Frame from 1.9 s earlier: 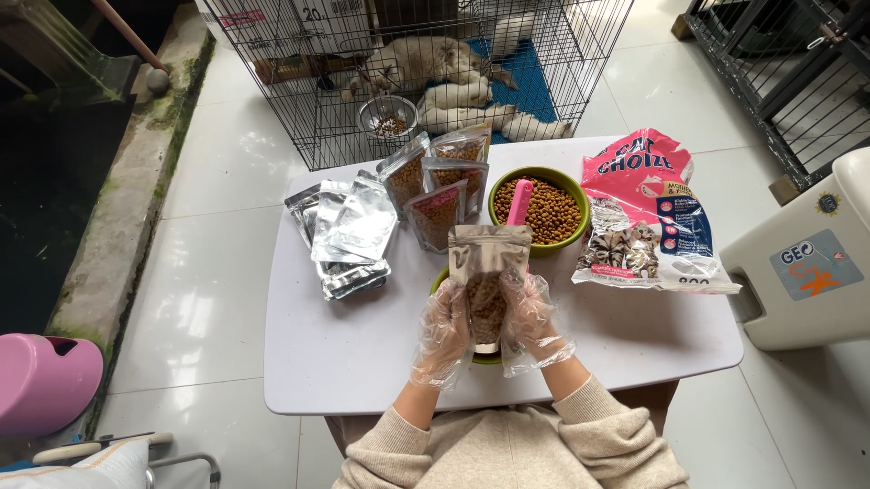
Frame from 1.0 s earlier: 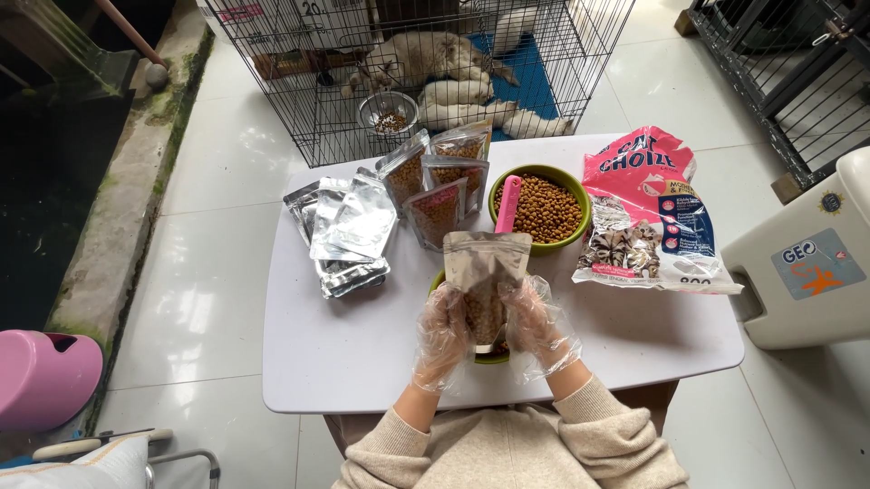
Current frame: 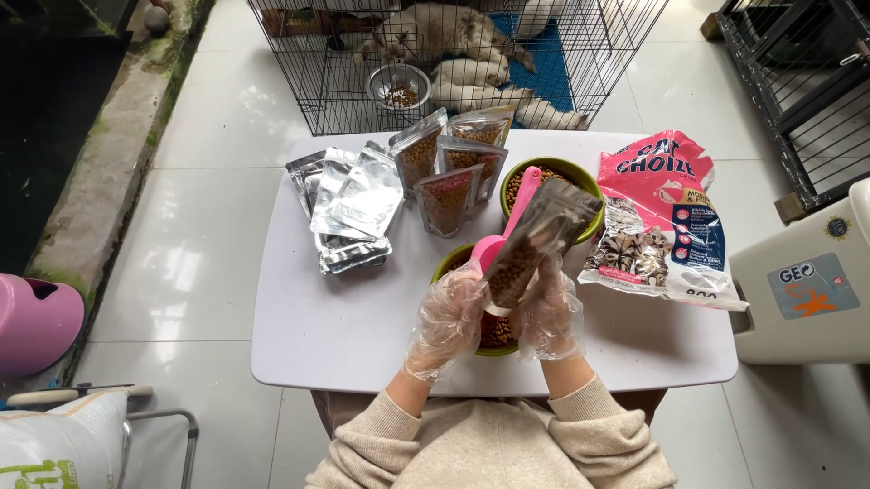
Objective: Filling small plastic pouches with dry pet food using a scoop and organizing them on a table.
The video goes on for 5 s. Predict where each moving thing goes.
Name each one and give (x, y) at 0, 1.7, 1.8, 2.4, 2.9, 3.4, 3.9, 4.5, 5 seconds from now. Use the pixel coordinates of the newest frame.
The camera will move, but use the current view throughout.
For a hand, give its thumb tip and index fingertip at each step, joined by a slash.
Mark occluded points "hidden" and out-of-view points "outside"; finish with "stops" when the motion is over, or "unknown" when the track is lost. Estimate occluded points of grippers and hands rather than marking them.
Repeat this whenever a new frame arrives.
clear-front foil pouch of kibble: (533, 247) (495, 237) (485, 235) (491, 236) (497, 234) (494, 236) (471, 232) (478, 229) (504, 256)
left hand: (487, 280)/(492, 280) (470, 281)/(478, 275) (471, 280)/(478, 278) (493, 290)/(490, 290) (493, 285)/(481, 282) (489, 292)/(484, 292) (480, 284)/(472, 285) (486, 282)/(477, 276) (491, 286)/(489, 264)
right hand: (538, 251)/(515, 253) (494, 272)/(482, 263) (483, 288)/(509, 237) (474, 301)/(511, 244) (474, 303)/(511, 249) (472, 306)/(506, 254) (494, 272)/(494, 249) (490, 293)/(504, 258) (513, 276)/(515, 272)

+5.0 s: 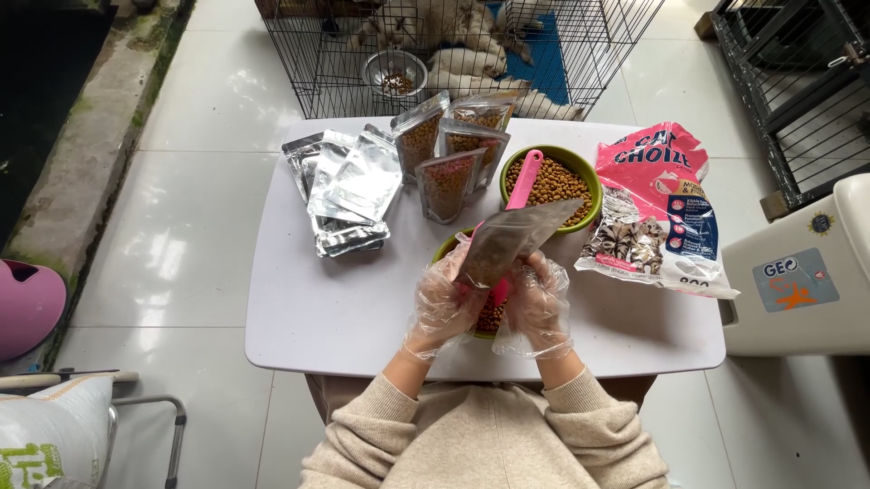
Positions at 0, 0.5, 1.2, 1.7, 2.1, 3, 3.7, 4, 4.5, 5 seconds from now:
clear-front foil pouch of kibble: (508, 240) (504, 221) (500, 229) (487, 245) (493, 245) (486, 259) (489, 283) stops
left hand: (497, 269)/(495, 247) (459, 260)/(462, 244) (434, 256)/(473, 245) (429, 260)/(409, 245) (444, 253)/(429, 230) (432, 261)/(406, 245) (442, 264)/(419, 247) (421, 266)/(410, 253) (433, 273)/(417, 250) (437, 260)/(418, 247)
right hand: (515, 262)/(518, 258) (506, 260)/(506, 248) (507, 265)/(523, 239) (552, 253)/(562, 220) (549, 249)/(564, 225) (564, 246)/(564, 239) (566, 285)/(564, 258) (558, 274)/(574, 257) (552, 287)/(569, 286) (537, 317)/(516, 306)

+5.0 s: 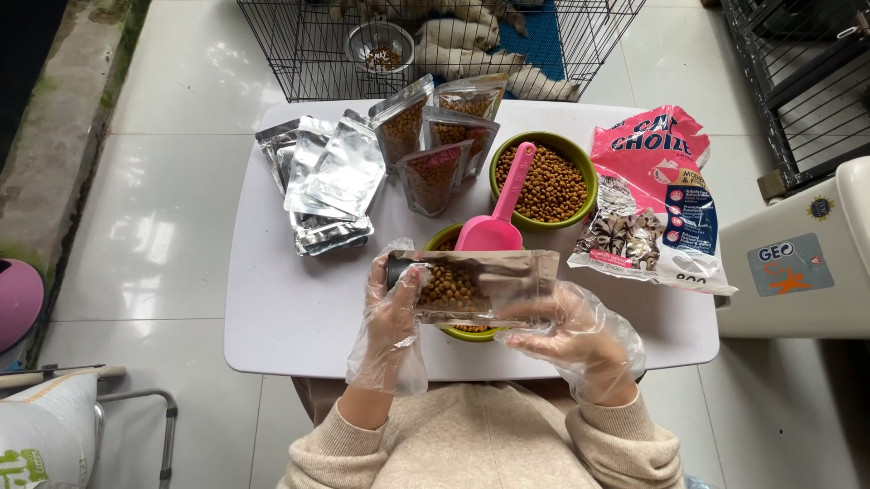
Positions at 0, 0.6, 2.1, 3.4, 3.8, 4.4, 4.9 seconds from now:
clear-front foil pouch of kibble: (473, 288) (471, 288) (469, 300) (457, 348) (440, 366) (418, 331) (402, 299)
left hand: (421, 263)/(401, 247) (414, 264)/(408, 255) (429, 270)/(424, 262) (389, 350)/(443, 337) (414, 383)/(476, 368) (421, 358)/(463, 344) (397, 315)/(435, 312)
right hand: (527, 328)/(505, 314) (499, 320)/(475, 312) (518, 310)/(496, 311) (520, 335)/(505, 326) (482, 341)/(470, 347) (536, 257)/(527, 244) (510, 195)/(523, 172)

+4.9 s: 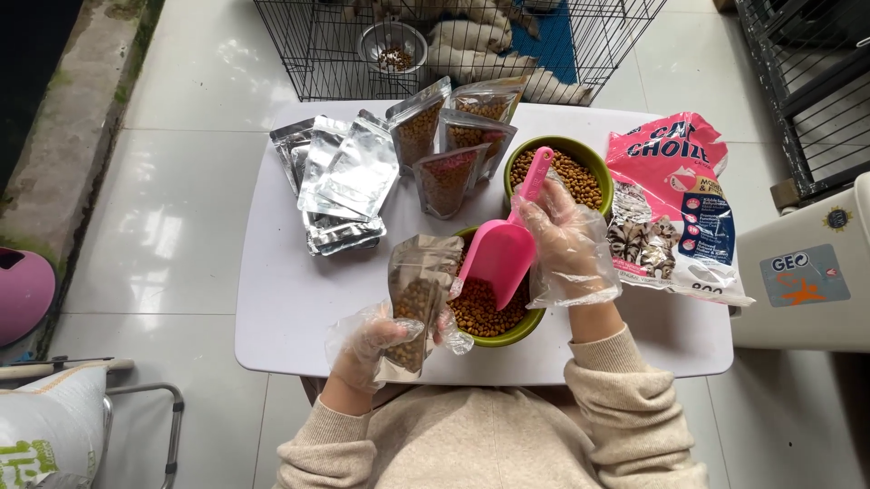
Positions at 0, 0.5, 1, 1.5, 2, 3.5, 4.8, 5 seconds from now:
clear-front foil pouch of kibble: (416, 303) (425, 297) (429, 296) (427, 306) (438, 333) (461, 339) (452, 338) (437, 330)
pink plastic scoop: (507, 240) (535, 240) (520, 259) (549, 258) (594, 244) (604, 243) (616, 229) (579, 225)
left hand: (411, 319)/(449, 318) (413, 317)/(454, 306) (414, 313)/(454, 296) (417, 310)/(449, 309) (411, 330)/(460, 359) (436, 334)/(492, 359) (427, 352)/(497, 337) (399, 344)/(486, 327)
right hand: (528, 202)/(541, 178) (569, 182)/(567, 183) (558, 208)/(551, 212) (618, 205)/(589, 223) (698, 197)/(669, 205) (719, 162)/(678, 193) (761, 137)/(706, 169) (659, 150)/(645, 160)

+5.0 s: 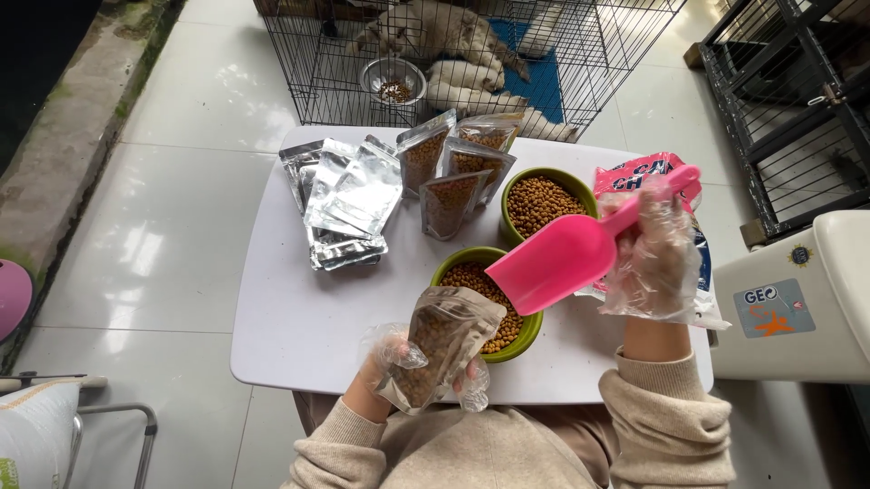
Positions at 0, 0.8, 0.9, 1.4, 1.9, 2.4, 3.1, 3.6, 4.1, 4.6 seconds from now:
clear-front foil pouch of kibble: (442, 345) (449, 317) (451, 304) (502, 279) (508, 273) (497, 261) (504, 270) (509, 276) stops
pink plastic scoop: (578, 249) (531, 198) stops
left hand: (405, 358)/(488, 344) (409, 361)/(475, 318) (408, 389)/(445, 359) (521, 326)/(523, 289) (481, 282)/(501, 255) (472, 279)/(492, 250) (495, 275)/(488, 265) (517, 278)/(507, 265) (515, 281)/(512, 273) (495, 274)/(503, 267)
right hand: (649, 184)/(636, 192) (572, 259)/(567, 253) (544, 286)/(534, 271) (522, 286)/(500, 274) (522, 285)/(516, 277) (504, 262)/(495, 271) (490, 304)/(498, 290) (489, 295)/(495, 290) (498, 288)/(503, 285) (503, 278)/(504, 282)

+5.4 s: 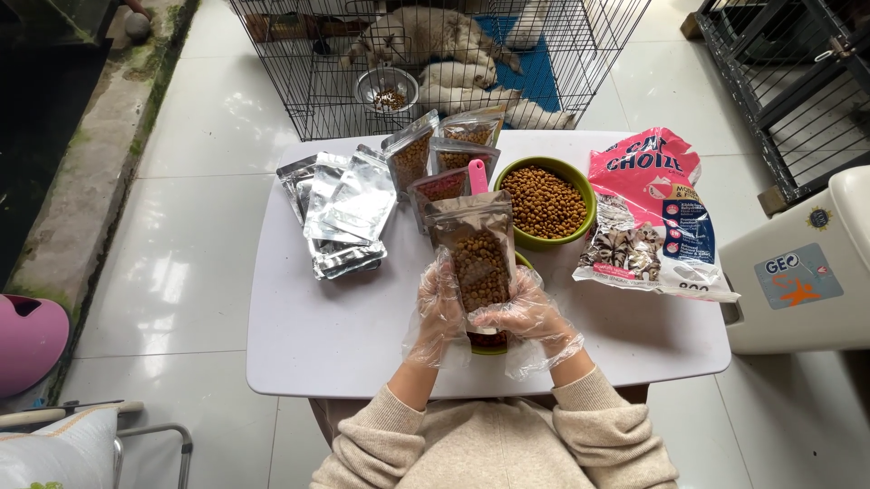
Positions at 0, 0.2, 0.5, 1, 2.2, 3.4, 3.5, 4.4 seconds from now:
clear-front foil pouch of kibble: (477, 261) (487, 258) (518, 241) (518, 241) (553, 243) (547, 245) stops
left hand: (467, 259)/(466, 242) (475, 265)/(479, 245) (488, 269)/(485, 243) (458, 275)/(466, 261) (487, 278)/(461, 271) (476, 269)/(459, 264) (472, 269)/(457, 264) (473, 272)/(452, 269)
right hand: (469, 318)/(473, 283) (476, 299)/(484, 273) (498, 253)/(507, 242) (528, 260)/(524, 253) (495, 270)/(513, 255) (501, 271)/(523, 248) (500, 273)/(522, 248) (501, 266)/(525, 246)

